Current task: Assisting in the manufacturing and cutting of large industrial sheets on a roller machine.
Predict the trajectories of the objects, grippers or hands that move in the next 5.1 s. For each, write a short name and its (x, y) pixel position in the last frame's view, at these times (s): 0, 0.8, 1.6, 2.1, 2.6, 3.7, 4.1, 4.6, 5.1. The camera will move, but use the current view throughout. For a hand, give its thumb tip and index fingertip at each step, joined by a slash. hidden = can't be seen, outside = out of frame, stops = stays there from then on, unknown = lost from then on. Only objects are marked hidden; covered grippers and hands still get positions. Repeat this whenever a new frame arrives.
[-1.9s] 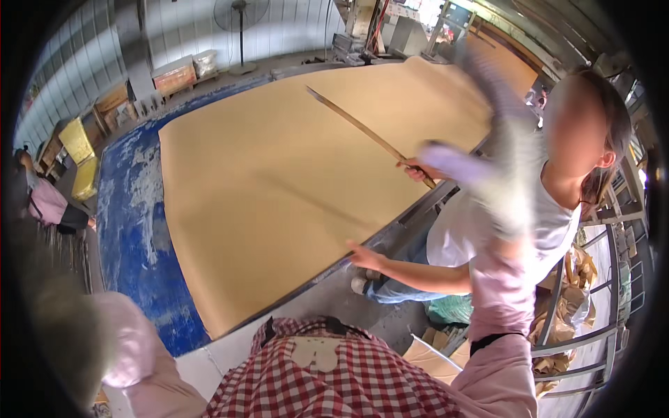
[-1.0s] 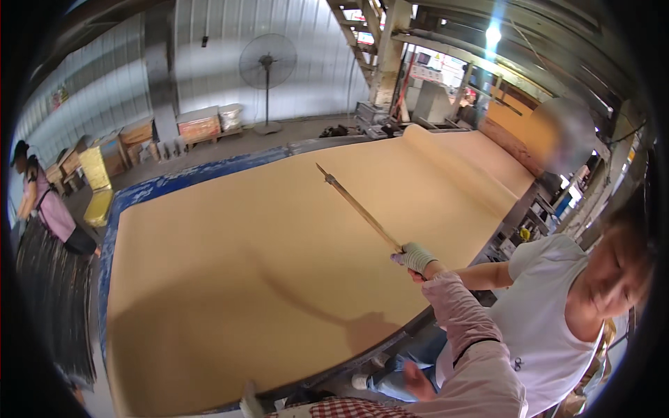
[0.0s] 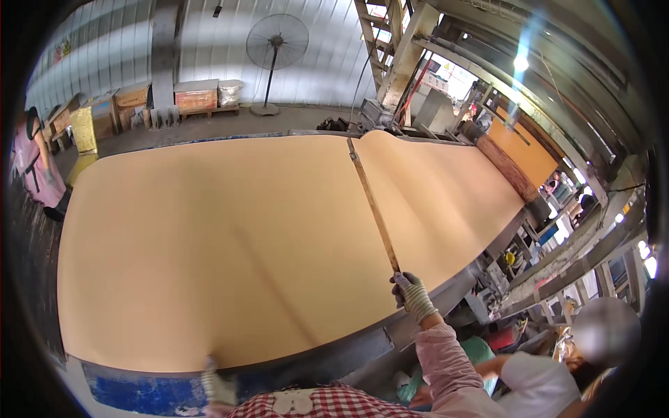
long wooden-handled knife: (374, 209) (323, 149) (386, 341) (401, 269) (412, 237) (441, 205) (423, 163) (393, 147) (475, 251)
long tan rubber sheet: (282, 235) (291, 200) (259, 267) (377, 266) (429, 215) (440, 196) (418, 180) (398, 188) (419, 230)
left hand: (211, 359)/(220, 350) (227, 390)/(233, 385) (122, 367)/(126, 360) (269, 361)/(275, 353) (208, 367)/(196, 344) (371, 311)/(368, 308) (392, 312)/(392, 312) (382, 328)/(384, 324) (296, 352)/(300, 346)
right hand: (395, 273)/(393, 281) (337, 167)/(341, 169) (451, 359)/(451, 352) (455, 342)/(458, 340) (446, 298)/(443, 296) (460, 244)/(459, 247) (438, 185)/(440, 187) (406, 159)/(408, 161) (517, 260)/(518, 260)

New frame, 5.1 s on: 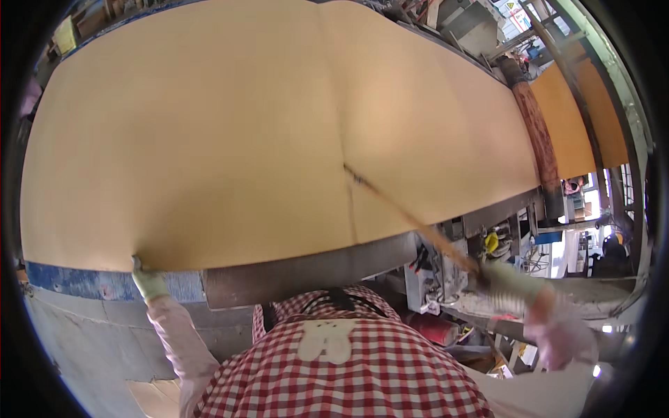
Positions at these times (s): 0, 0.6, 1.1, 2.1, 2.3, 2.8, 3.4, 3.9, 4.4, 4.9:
long wooden-handled knife: (416, 223) (421, 142) (358, 126) (385, 141) (391, 145) (388, 149) (435, 92) (404, 40) (425, 98) (447, 319)
long tan rubber sheet: (293, 141) (379, 117) (381, 103) (355, 116) (358, 118) (348, 124) (344, 107) (343, 86) (337, 113) (435, 143)
left hand: (131, 262)/(137, 256) (282, 230)/(292, 230) (395, 167)/(378, 140) (316, 227)/(324, 220) (306, 227)/(305, 222) (302, 228)/(304, 232) (319, 240)/(331, 245) (267, 256)/(280, 258) (176, 269)/(184, 267) (107, 241)/(114, 238)
right hand: (476, 284)/(480, 282) (447, 244)/(450, 241) (370, 196)/(374, 193) (399, 238)/(396, 235) (407, 241)/(403, 238) (408, 241)/(405, 239) (446, 140)/(447, 145) (414, 56)/(416, 58) (470, 132)/(471, 133) (499, 360)/(496, 349)

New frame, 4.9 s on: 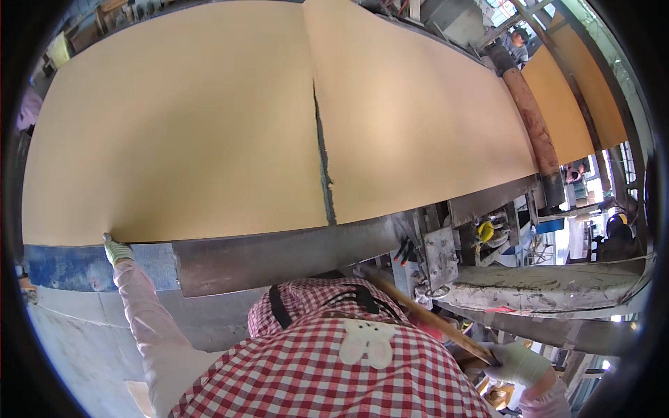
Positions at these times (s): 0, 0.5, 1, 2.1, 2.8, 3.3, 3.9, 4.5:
long wooden-handled knife: (431, 319) (419, 118) (317, 103) (362, 140) (397, 118) (408, 49) (398, 78) (418, 280)
long tan rubber sheet: (413, 125) (405, 109) (411, 90) (370, 111) (324, 103) (331, 70) (300, 87) (389, 117)
left hand: (105, 231)/(112, 228) (301, 187)/(301, 189) (159, 195)/(154, 187) (305, 215)/(311, 214) (295, 226)/(303, 229) (254, 248)/(265, 251) (172, 256)/(182, 251) (141, 253)/(149, 253)
right hand: (489, 370)/(487, 357) (434, 199)/(441, 197) (346, 179)/(350, 174) (384, 230)/(384, 226) (413, 191)/(413, 194) (418, 77)/(423, 81) (449, 110)/(453, 114) (488, 352)/(493, 346)

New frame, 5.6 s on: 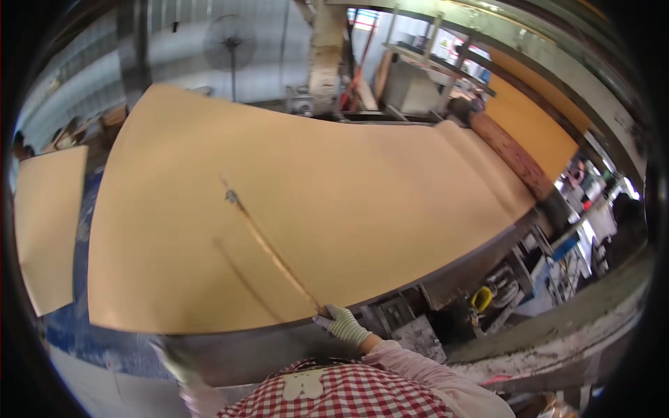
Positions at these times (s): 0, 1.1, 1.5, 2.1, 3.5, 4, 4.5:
long wooden-handled knife: (270, 251) (313, 254) (342, 232) (339, 140) (341, 230) (284, 235) (269, 270)
long tan rubber sheet: (293, 214) (294, 236) (273, 233) (263, 197) (306, 227) (294, 213) (307, 228)
left hand: (153, 339)/(160, 319) (219, 339)/(230, 334) (225, 339)/(234, 339) (211, 344)/(221, 348) (235, 324)/(247, 322) (151, 283)/(146, 276) (238, 341)/(252, 330)
right hand: (314, 318)/(321, 316) (339, 332)/(344, 329) (363, 299)/(367, 300) (353, 157)/(359, 160) (391, 310)/(396, 305) (313, 295)/(321, 291) (313, 331)/(321, 327)

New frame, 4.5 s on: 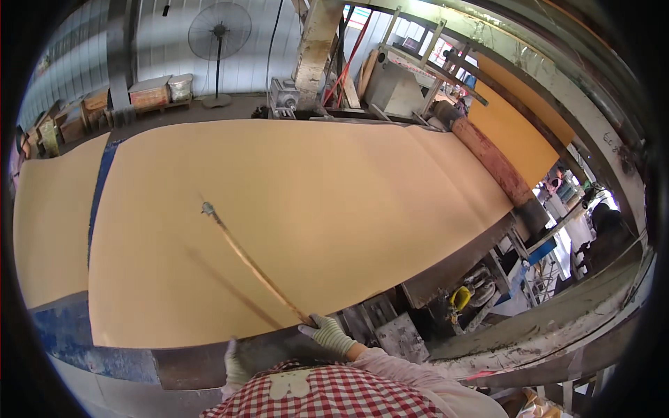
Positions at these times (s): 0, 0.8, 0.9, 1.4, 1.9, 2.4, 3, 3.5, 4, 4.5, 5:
long wooden-handled knife: (253, 266) (291, 251) (286, 249) (328, 213) (313, 136) (308, 188) (352, 311) (328, 216) (263, 215) (272, 262) (285, 260)
long tan rubber sheet: (293, 225) (269, 228) (263, 229) (256, 227) (247, 199) (217, 229) (301, 224) (287, 225) (293, 202) (296, 224) (273, 230)
left hand: (225, 340)/(238, 328) (249, 327)/(260, 329) (261, 324)/(270, 328) (249, 332)/(262, 336) (208, 352)/(218, 357) (146, 352)/(154, 351) (141, 348)/(149, 349) (190, 313)/(186, 318) (78, 321)/(82, 309) (227, 337)/(228, 330) (259, 329)/(266, 328)
right hand: (299, 328)/(307, 323) (328, 329)/(330, 328) (323, 327)/(325, 326) (352, 276)/(354, 279) (327, 152)/(333, 153) (358, 200)/(364, 203) (437, 397)/(442, 394) (359, 282)/(360, 279) (299, 294)/(303, 290) (316, 327)/(320, 322) (320, 332)/(322, 330)

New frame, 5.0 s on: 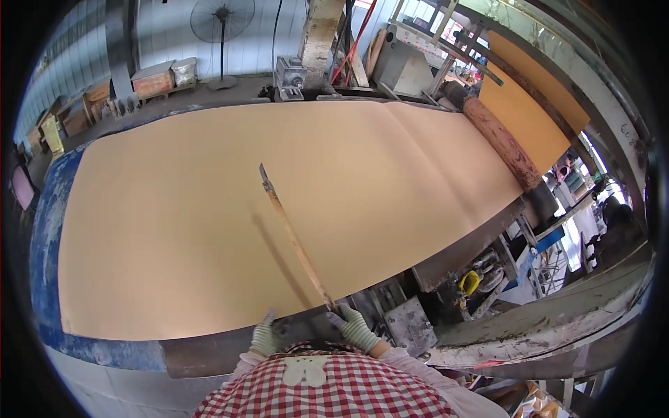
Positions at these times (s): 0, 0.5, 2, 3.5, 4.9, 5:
long wooden-handled knife: (295, 240) (333, 201) (343, 365) (277, 239) (347, 211) (357, 192)
long tan rubber sheet: (282, 209) (260, 198) (238, 234) (318, 209) (262, 207) (261, 195)
left hand: (267, 312)/(274, 311) (274, 322)/(276, 319) (123, 319)/(129, 322) (246, 319)/(249, 308) (253, 317)/(258, 317) (230, 325)/(241, 324)
right hand: (329, 315)/(331, 313) (359, 267)/(362, 271) outside/(455, 412) (317, 311)/(326, 306) (367, 280)/(368, 284) (377, 254)/(379, 258)

